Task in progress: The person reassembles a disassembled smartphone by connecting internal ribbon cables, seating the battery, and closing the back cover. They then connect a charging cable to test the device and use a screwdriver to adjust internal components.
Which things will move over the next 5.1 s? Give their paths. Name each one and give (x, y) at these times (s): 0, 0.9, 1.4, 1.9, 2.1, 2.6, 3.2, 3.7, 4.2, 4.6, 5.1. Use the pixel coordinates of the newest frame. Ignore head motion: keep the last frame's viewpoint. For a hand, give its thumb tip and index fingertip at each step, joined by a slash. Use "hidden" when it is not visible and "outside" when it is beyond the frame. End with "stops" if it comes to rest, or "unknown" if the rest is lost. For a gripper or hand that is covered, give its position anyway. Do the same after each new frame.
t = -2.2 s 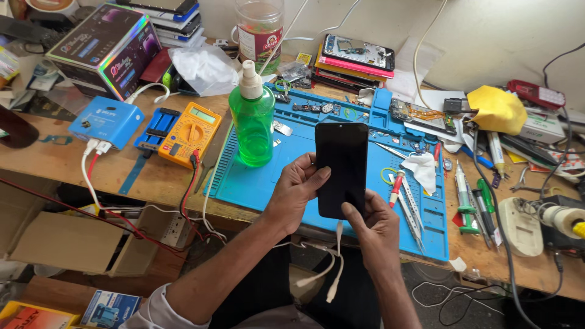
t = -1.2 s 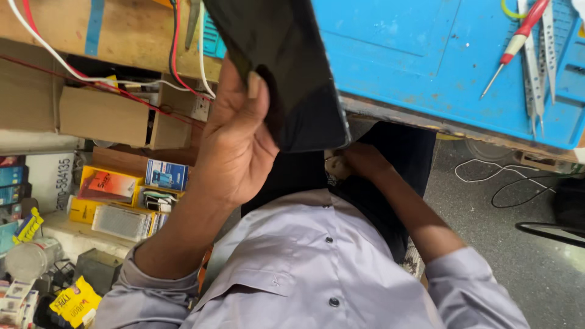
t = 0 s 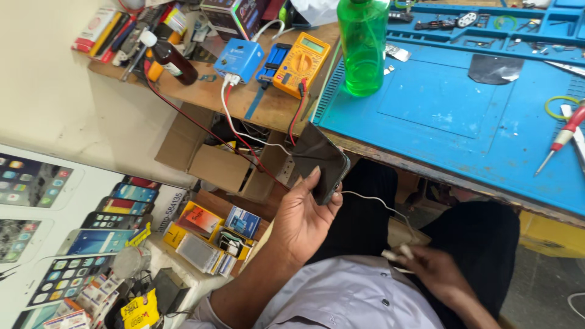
black smartphone with open back: (320, 163) (317, 171) (287, 163) (287, 161) (287, 161) (283, 166) (285, 157) (343, 128) (424, 104) (416, 110) (414, 111)
white multi-head charging cable: (402, 239) (376, 229) (361, 239) (350, 241) (347, 240) (348, 226) (352, 219) (376, 221) (421, 210) (415, 212) (427, 201)
left hand: (313, 170)/(321, 162) (305, 175)/(326, 154) (279, 182)/(297, 171) (281, 173)/(298, 169) (283, 173)/(298, 170) (282, 176)/(289, 167) (284, 171)/(285, 154) (345, 160)/(341, 129) (421, 121)/(425, 93) (402, 130)/(396, 98) (436, 189)/(430, 181)
right hand: (399, 257)/(397, 248) (386, 220)/(377, 208) (361, 239)/(355, 225) (342, 242)/(339, 226) (340, 240)/(336, 223) (354, 212)/(345, 204) (367, 197)/(348, 196) (405, 204)/(390, 192) (452, 206)/(464, 196) (447, 198)/(459, 196) (437, 198)/(448, 193)

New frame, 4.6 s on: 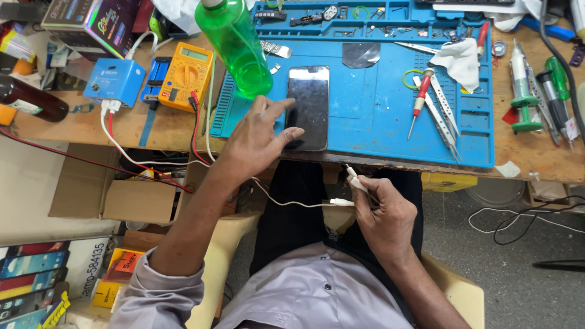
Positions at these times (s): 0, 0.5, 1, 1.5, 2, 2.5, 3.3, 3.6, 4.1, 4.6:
black smartphone with open back: (308, 108) (304, 110) (304, 110) (304, 110) (304, 110) (310, 102) (302, 83) (301, 85) stops
white multi-head charging cable: (334, 202) (339, 190) (319, 216) (300, 192) (186, 157) stops
left hand: (301, 129)/(289, 98) (338, 181)/(333, 174) (259, 143)/(262, 152) (278, 151)/(296, 164) (298, 147)/(298, 139) (295, 129)/(291, 97) (266, 90)/(301, 67) (269, 91)/(302, 70) (272, 90)/(306, 70) (274, 94)/(307, 74)
right hand: (353, 184)/(362, 180) (345, 186)/(352, 180) (342, 206)/(345, 200) (317, 209)/(313, 195) (348, 136)/(344, 121) (321, 141)/(338, 101) (328, 129)/(318, 107) (329, 130)/(311, 110) (341, 140)/(309, 117) (338, 144)/(314, 123)

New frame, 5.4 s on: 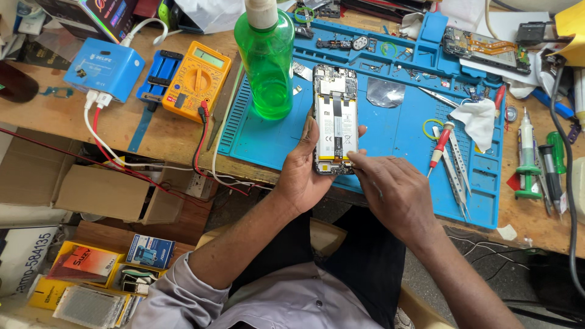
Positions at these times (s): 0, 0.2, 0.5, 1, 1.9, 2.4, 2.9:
left hand: (308, 122)/(336, 103) (310, 122)/(337, 104) (311, 121)/(346, 110) (314, 122)/(341, 108) (318, 130)/(336, 101) (325, 131)/(333, 100) (329, 132)/(333, 101)
right hand: (357, 174)/(352, 152) (360, 180)/(338, 155) (360, 181)/(336, 149) (359, 181)/(352, 129) (345, 183)/(342, 170) (343, 188)/(340, 173) (348, 188)/(344, 174)

